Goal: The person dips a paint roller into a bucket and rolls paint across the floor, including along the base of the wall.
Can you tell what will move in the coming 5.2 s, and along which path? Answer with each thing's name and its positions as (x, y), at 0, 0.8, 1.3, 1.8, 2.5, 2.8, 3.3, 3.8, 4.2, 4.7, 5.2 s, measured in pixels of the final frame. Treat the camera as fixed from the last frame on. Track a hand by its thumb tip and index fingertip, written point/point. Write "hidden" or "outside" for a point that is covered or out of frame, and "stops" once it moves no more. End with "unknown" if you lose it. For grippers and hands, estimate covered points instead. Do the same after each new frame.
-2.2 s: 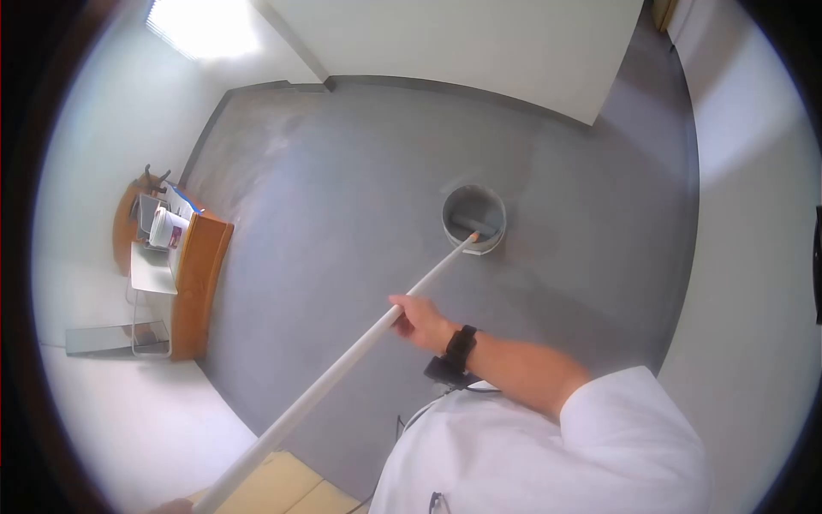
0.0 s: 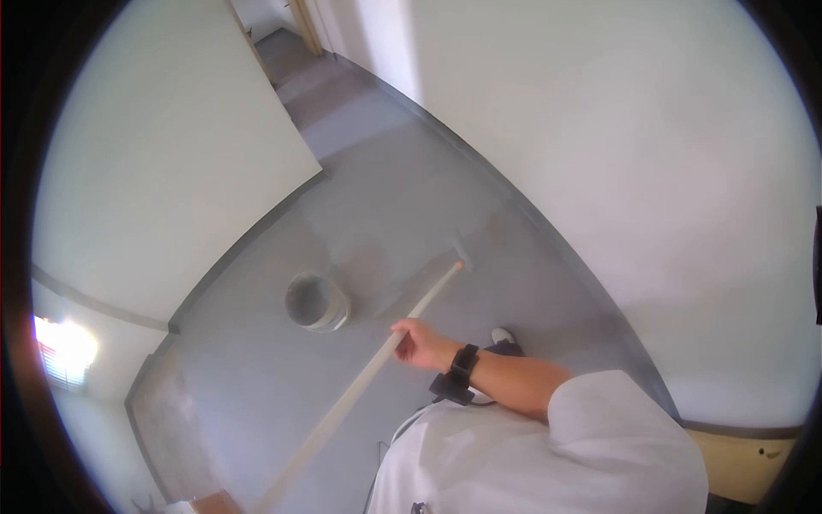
paint roller on long white pole: hidden (635, 262) (686, 295) (645, 294) (631, 270) (633, 272) (624, 269) (637, 269) (649, 275) (649, 290) (630, 292)

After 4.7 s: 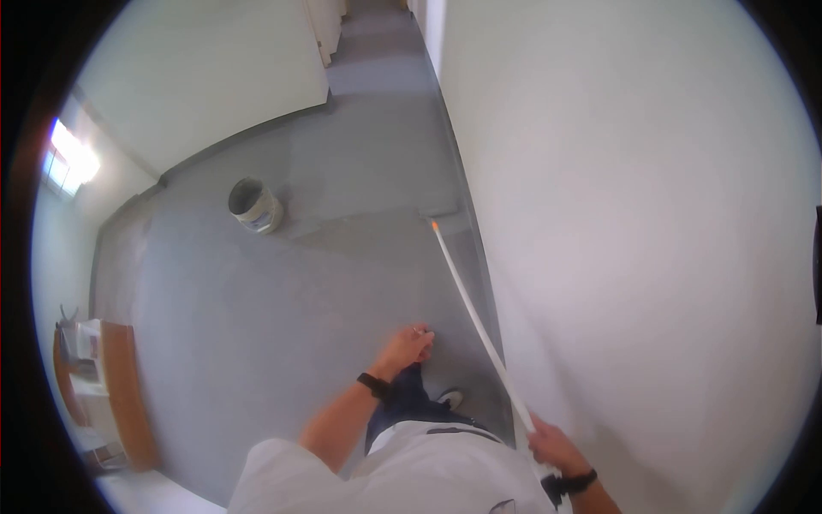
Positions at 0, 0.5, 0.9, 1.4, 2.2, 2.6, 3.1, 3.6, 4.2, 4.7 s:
paint roller on long white pole: (477, 321) (458, 312) (420, 360) (403, 314) (404, 306) (402, 330) (399, 337) (395, 339) (371, 315) (368, 323)
left hand: (430, 335)/(428, 328) (383, 355)/(382, 346) (305, 346)/(307, 344) (293, 343)/(296, 342) (290, 343)/(293, 344) (297, 380)/(296, 374) (292, 382)/(292, 380) (289, 372)/(288, 368) (277, 356)/(278, 359) (277, 356)/(279, 355)
right hand: (531, 436)/(525, 420) (501, 407)/(500, 394) (470, 494)/(472, 485) (450, 433)/(453, 415) (461, 410)/(466, 386) (458, 436)/(463, 419) (441, 413)/(450, 398) (455, 449)/(462, 434) (422, 413)/(422, 392) (425, 430)/(427, 408)

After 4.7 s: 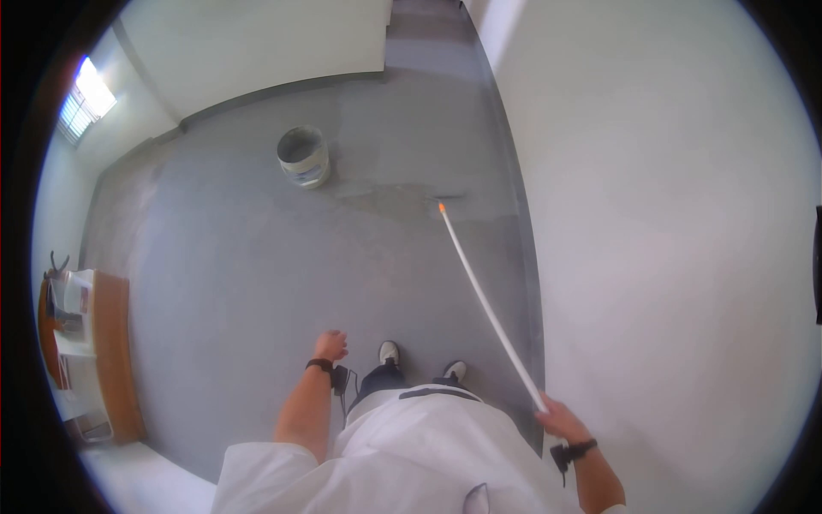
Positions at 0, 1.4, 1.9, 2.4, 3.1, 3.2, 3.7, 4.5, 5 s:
paint roller on long white pole: (482, 301) (475, 310) (466, 283) (474, 317) (461, 302) (457, 302) (453, 313) (557, 446) (572, 462)
left hand: (344, 334)/(343, 333) (340, 341)/(339, 343) (346, 334)/(344, 331) (338, 340)/(336, 341) (335, 346)/(333, 343) (335, 345)/(334, 345) (360, 340)/(360, 338) (328, 411)/(330, 408) (320, 492)/(320, 481)
right hand: (541, 413)/(540, 391) (540, 433)/(538, 409) (511, 385)/(517, 365) (543, 442)/(545, 419) (512, 419)/(514, 401) (503, 420)/(502, 407) (478, 425)/(482, 423) outside outside

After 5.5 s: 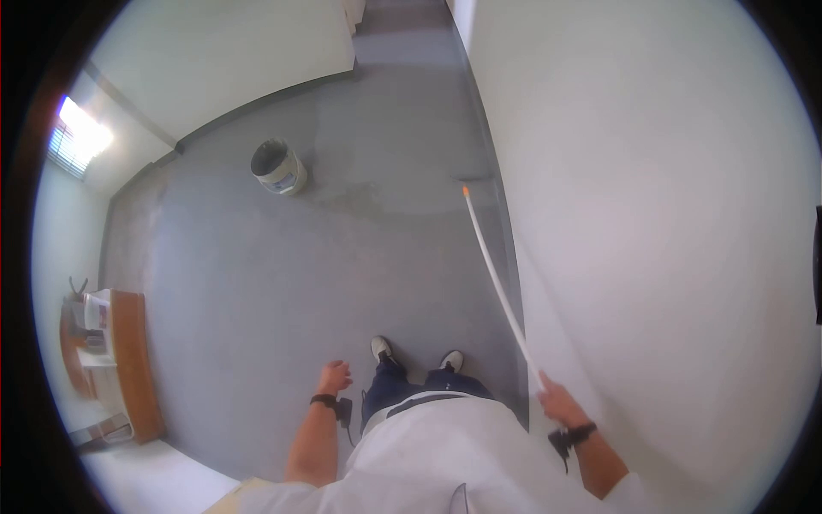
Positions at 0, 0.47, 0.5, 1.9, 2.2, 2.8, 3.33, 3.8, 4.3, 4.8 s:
paint roller on long white pole: (496, 285) (505, 282) (502, 281) (469, 329) (428, 310) (393, 301) (417, 356) (432, 323) (408, 341) (382, 330)
left hand: (346, 363)/(345, 362) (361, 359)/(359, 354) (361, 358)/(359, 353) (358, 369)/(356, 365) (406, 383)/(402, 359) (403, 383)/(392, 383) (465, 474)/(457, 480) (470, 399)/(461, 410) (460, 448)/(463, 452) (414, 429)/(411, 435)
right hand: (543, 394)/(544, 371) (538, 374)/(541, 355) (535, 369)/(538, 349) (513, 425)/(515, 404) (431, 365)/(429, 360) (398, 289)/(395, 293) (402, 340)/(403, 342) (416, 312)/(415, 314) (390, 335)/(393, 339) (374, 318)/(375, 322)

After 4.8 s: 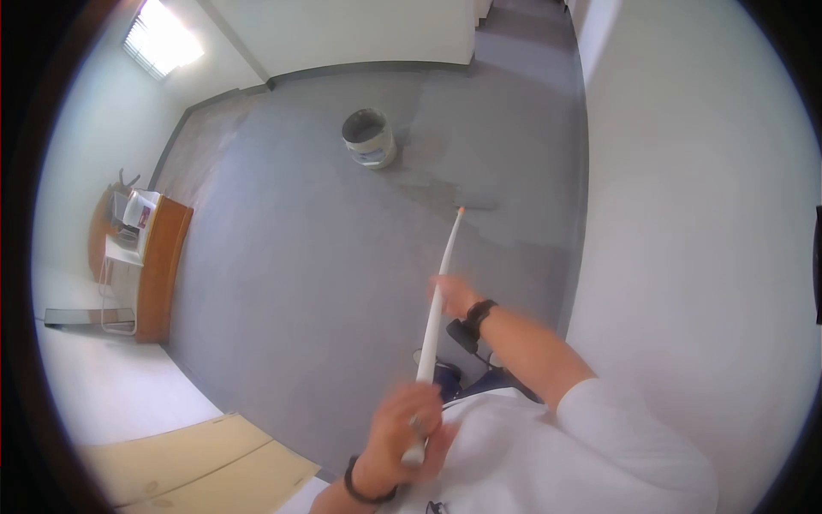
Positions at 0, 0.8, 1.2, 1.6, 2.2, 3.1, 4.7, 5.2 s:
paint roller on long white pole: (439, 285) (388, 287) (360, 283) (399, 219) (397, 225) (360, 277) (224, 196) (226, 193)
left hand: (442, 420)/(435, 426) (370, 401)/(351, 409) (329, 426)/(307, 423) (372, 305)/(354, 304) (389, 318)/(366, 316) (304, 383)/(294, 385) (101, 340)/(115, 354) unknown
right hand: (431, 278)/(430, 283) (396, 277)/(397, 282) (369, 284)/(372, 287) (402, 239)/(404, 245) (400, 237)/(401, 242) (362, 274)/(362, 279) (241, 194)/(247, 201) unknown

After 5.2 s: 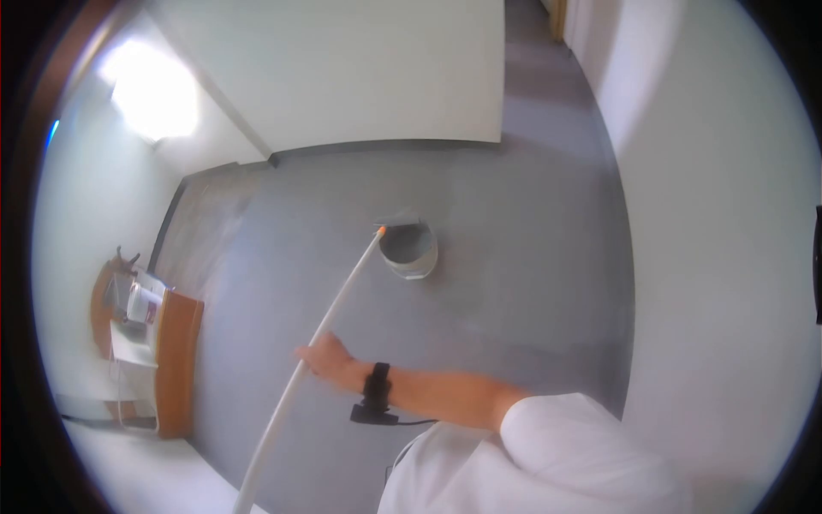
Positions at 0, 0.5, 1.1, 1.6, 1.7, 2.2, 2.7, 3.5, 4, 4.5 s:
paint roller on long white pole: (307, 377) (304, 368) hidden hidden hidden (316, 348) (327, 354) (317, 353) (311, 361) hidden

